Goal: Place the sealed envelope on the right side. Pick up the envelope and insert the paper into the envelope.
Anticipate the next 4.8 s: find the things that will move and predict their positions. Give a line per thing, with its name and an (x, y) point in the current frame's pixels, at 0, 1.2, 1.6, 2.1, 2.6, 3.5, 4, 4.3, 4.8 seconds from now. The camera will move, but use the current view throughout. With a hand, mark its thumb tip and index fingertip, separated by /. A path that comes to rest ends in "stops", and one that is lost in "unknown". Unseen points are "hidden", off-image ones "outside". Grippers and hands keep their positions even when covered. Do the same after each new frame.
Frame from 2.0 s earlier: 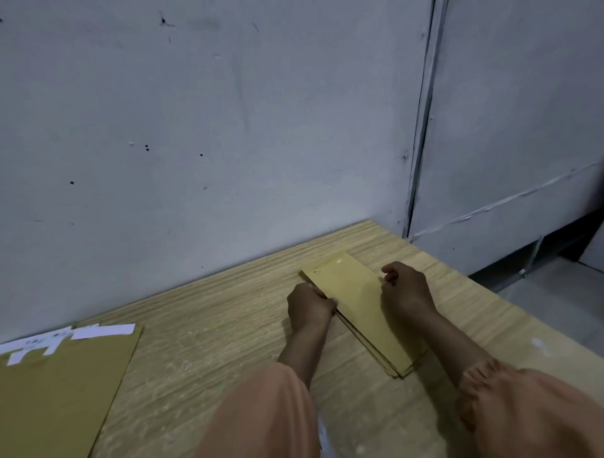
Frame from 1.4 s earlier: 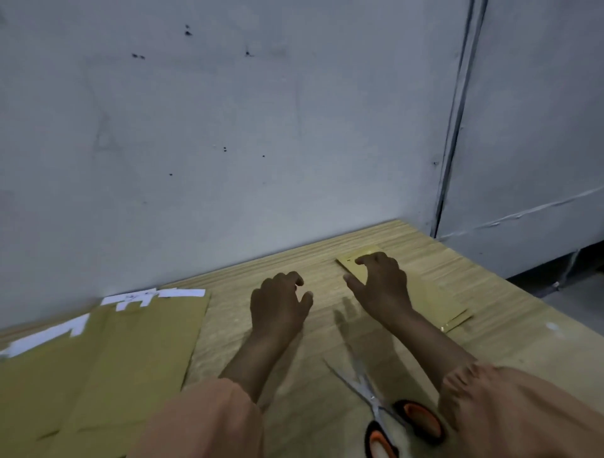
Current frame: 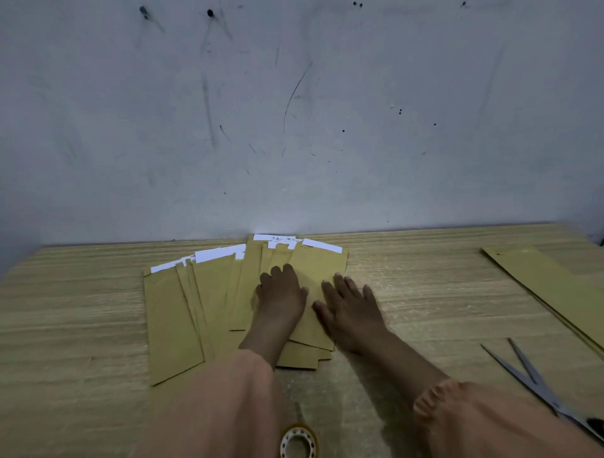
brown envelope: (311, 295) (382, 388) outside outside outside outside outside outside outside
white paper: (322, 246) (412, 269) (446, 327) (474, 369) (454, 367) hidden hidden hidden hidden
left hand: (305, 282)/(287, 267) (363, 350)/(364, 341) (423, 378)/(405, 329) (430, 403)/(441, 342) (441, 388)/(438, 345) (412, 377)/(400, 328) (421, 391)/(420, 354) (412, 395)/(411, 367) (399, 424)/(390, 413)
right hand: (316, 299)/(323, 276) (444, 293)/(438, 271) (486, 352)/(489, 353) (503, 385)/(502, 412) (488, 411)/(478, 391) (455, 374)/(441, 357) (462, 446)/(446, 424) (463, 414)/(439, 378) (441, 404)/(425, 373)

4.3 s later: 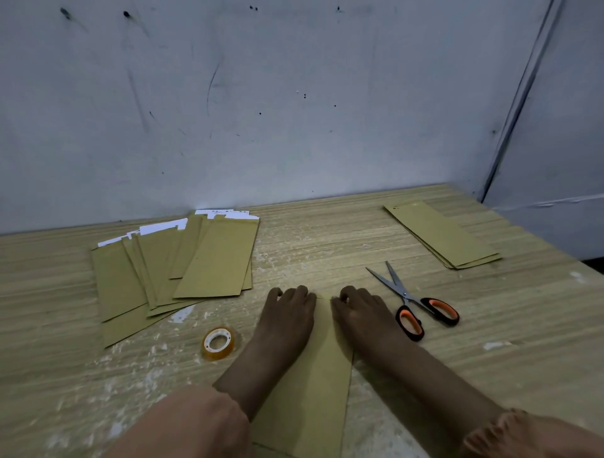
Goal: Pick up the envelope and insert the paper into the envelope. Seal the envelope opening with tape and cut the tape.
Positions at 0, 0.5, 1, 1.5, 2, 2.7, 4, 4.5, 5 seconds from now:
brown envelope: (310, 373) (316, 371) (320, 370) (320, 369) (318, 363) (319, 358) stops
yellowish tape roll: (218, 343) (218, 343) (218, 343) (218, 343) (218, 343) (223, 333) (290, 279) (281, 275) (268, 273)
left hand: (307, 301)/(312, 286) (300, 323)/(298, 321) (310, 315)/(301, 308) (309, 328)/(297, 318) (277, 325)/(270, 317) (228, 344)/(222, 345) (285, 290)/(288, 280) (298, 268)/(282, 277) (287, 262)/(271, 280)
right hand: (343, 309)/(332, 291) (327, 303)/(322, 289) (316, 312)/(316, 288) (320, 324)/(317, 287) (309, 312)/(308, 289) (294, 306)/(293, 289) (311, 265)/(305, 270) (320, 255)/(319, 261) (335, 255)/(333, 264)

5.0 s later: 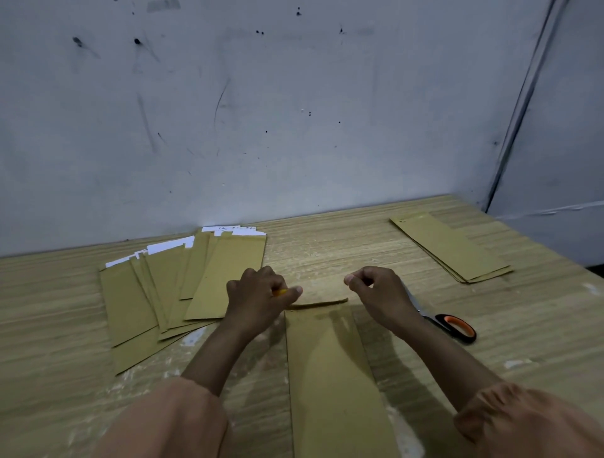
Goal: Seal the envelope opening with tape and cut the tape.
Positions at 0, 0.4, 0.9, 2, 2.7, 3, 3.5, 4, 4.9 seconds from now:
left hand: (299, 281)/(284, 301) (301, 279)/(291, 302) (294, 282)/(280, 298) (299, 290)/(296, 300) (299, 296)/(290, 301) (299, 294)/(289, 299) (300, 297)/(290, 298) (301, 299)/(289, 296) (296, 302)/(288, 301)
right hand: (347, 273)/(345, 281) (352, 275)/(350, 283) (346, 276)/(351, 289) (346, 291)/(346, 304) (346, 296)/(350, 308) (345, 297)/(354, 308) (343, 298)/(355, 305) (344, 299)/(350, 303) (341, 303)/(362, 300)

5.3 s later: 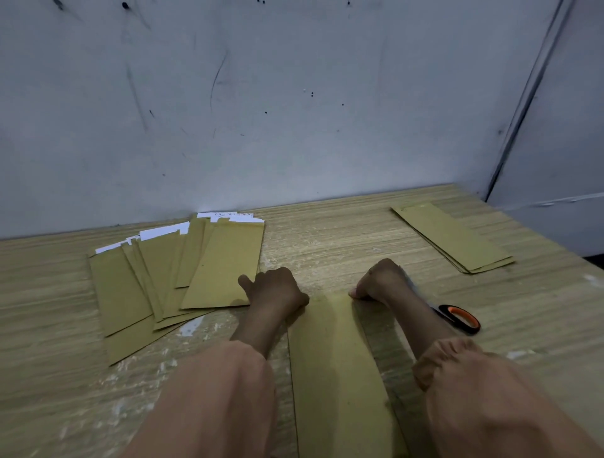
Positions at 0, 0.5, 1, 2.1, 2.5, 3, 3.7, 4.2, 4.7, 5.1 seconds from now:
brown envelope: (340, 376) (340, 376) (340, 376) (340, 376) (348, 374) (352, 373) (367, 380) (364, 388) (366, 403) (366, 403)
left hand: (297, 293)/(289, 291) (298, 291)/(287, 290) (298, 281)/(279, 300) (273, 307)/(261, 303) (287, 295)/(273, 308) (273, 300)/(260, 302) (287, 310)/(277, 314) (287, 311)/(282, 311) (291, 307)/(284, 314) (292, 303)/(285, 312)
right hand: (347, 290)/(369, 284) (312, 289)/(313, 289) (305, 298)/(317, 291) (296, 297)/(309, 299) (289, 301)/(304, 300) (290, 302)/(307, 298) (301, 307)/(319, 303) (302, 305)/(319, 299) (333, 297)/(339, 297) (420, 315)/(422, 302)

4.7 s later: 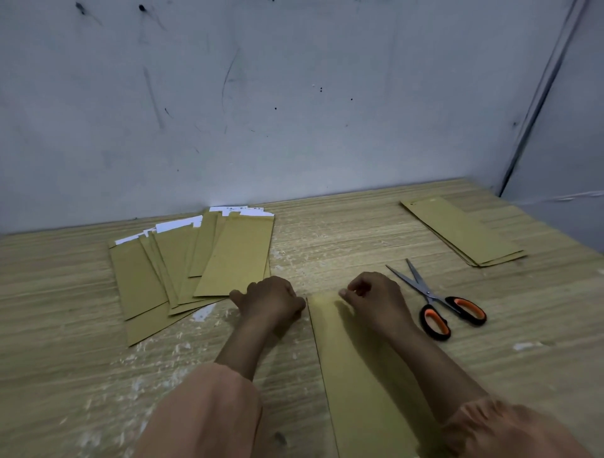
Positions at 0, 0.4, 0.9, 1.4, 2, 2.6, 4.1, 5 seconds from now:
orange and black scissors: (431, 296) (428, 294) (431, 302) (384, 311) (349, 351) (342, 350) (318, 345) (317, 345)
left hand: (298, 296)/(291, 303) (299, 293)/(293, 301) (301, 294)/(297, 299) (297, 293)/(298, 301) (297, 293)/(297, 306) (304, 295)/(297, 313) (290, 294)/(280, 310) (284, 306)/(283, 307)
right hand: (340, 287)/(346, 287) (426, 306)/(429, 293) (433, 304)/(440, 301) (380, 318)/(387, 310) (341, 345)/(341, 373) (341, 331)/(331, 368) (311, 317)/(304, 356) (306, 319)/(304, 358)

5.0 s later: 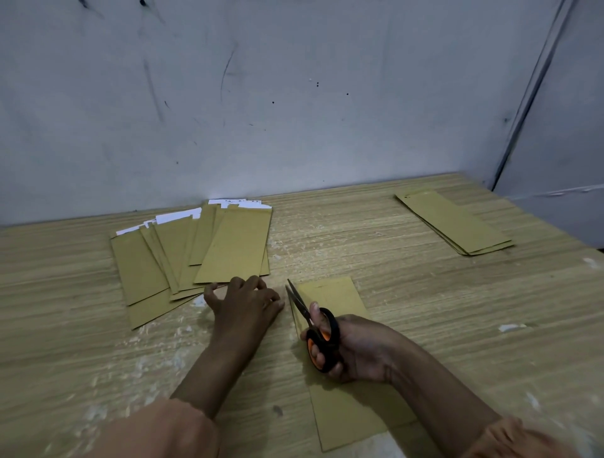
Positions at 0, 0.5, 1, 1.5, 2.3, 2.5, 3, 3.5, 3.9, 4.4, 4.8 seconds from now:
brown envelope: (347, 364) (347, 364) (347, 364) (347, 364) (347, 364) (347, 364) (347, 364) (347, 364) (379, 349) (378, 337) (379, 326)
orange and black scissors: (313, 326) (314, 326) (318, 329) (324, 324) (399, 307) (412, 302) (419, 284) (425, 269) (441, 272) stops
left hand: (281, 292)/(281, 294) (278, 293)/(281, 298) (276, 293)/(272, 278) (275, 277)/(289, 281) (293, 280)/(298, 282) (319, 282)/(315, 274) (334, 287)/(334, 267) (340, 284)/(331, 277) (340, 283)/(331, 274) (333, 264)/(324, 258) (328, 250)/(329, 258)
right hand: (302, 301)/(301, 338) (303, 304)/(302, 340) (304, 308)/(304, 344) (315, 297)/(311, 345) (355, 306)/(373, 325) (366, 299)/(376, 323) (391, 296)/(413, 288) (411, 277)/(414, 271) (368, 278)/(371, 271) (371, 267)/(374, 265) (367, 257)/(371, 256)

